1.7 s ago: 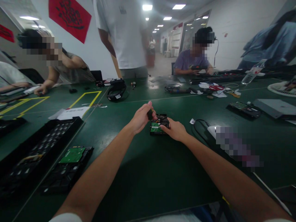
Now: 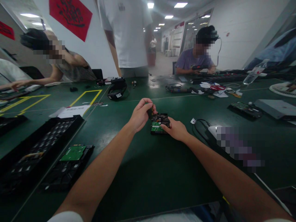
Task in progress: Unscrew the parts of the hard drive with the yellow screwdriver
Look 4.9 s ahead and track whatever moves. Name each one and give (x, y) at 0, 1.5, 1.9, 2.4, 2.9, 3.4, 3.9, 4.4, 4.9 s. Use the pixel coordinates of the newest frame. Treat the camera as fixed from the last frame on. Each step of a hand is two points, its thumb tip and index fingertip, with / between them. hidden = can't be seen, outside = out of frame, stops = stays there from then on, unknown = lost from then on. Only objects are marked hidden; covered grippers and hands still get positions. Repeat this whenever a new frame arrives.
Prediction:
left hand: (153, 105)/(151, 103) (153, 104)/(153, 102) (153, 104)/(151, 102) (153, 104)/(149, 103) (151, 103)/(153, 104) (154, 104)/(153, 103) (155, 103)/(155, 105) (152, 103)/(152, 106) (155, 105)/(157, 103)

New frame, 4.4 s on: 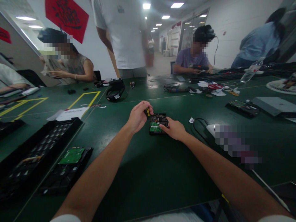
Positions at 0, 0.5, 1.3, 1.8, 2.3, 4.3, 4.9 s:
left hand: (149, 103)/(149, 107) (153, 106)/(155, 103) (151, 104)/(151, 104) (150, 104)/(150, 104) (150, 105)/(149, 104) (151, 103)/(154, 105) (151, 103)/(149, 105)
right hand: (161, 125)/(165, 120) (161, 124)/(164, 120) (165, 120)/(166, 118) (169, 116)/(167, 116) (168, 118)/(167, 119) (167, 129)/(167, 128) (167, 129)/(167, 127)

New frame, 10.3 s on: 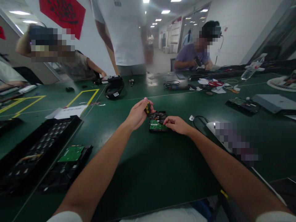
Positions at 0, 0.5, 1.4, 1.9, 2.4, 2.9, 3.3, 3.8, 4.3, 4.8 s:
left hand: (148, 98)/(152, 104) (152, 103)/(156, 105) (151, 102)/(150, 105) (150, 102)/(153, 105) (152, 101)/(150, 105) (155, 104)/(155, 107) (148, 101)/(149, 103) (154, 103)/(152, 105) (152, 102)/(154, 104) (151, 101)/(150, 105)

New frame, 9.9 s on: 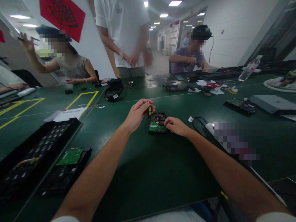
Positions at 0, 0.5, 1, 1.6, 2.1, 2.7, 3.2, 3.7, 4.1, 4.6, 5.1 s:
left hand: (150, 103)/(152, 103) (150, 102)/(153, 104) (153, 105)/(153, 106) (150, 103)/(153, 105) (148, 102)/(149, 106) (151, 104)/(150, 107) (152, 105)/(155, 107) (151, 103)/(149, 108) (151, 103)/(152, 109) (151, 104)/(154, 108) (151, 104)/(154, 108)
right hand: (167, 126)/(165, 125) (167, 126)/(165, 125) (167, 126)/(165, 126) (167, 126)/(166, 126) (167, 126)/(165, 126) (166, 126)/(165, 126) (167, 126)/(165, 126) (167, 126)/(165, 126) (167, 126)/(165, 126) (172, 120)/(172, 120) (197, 117)/(206, 115)

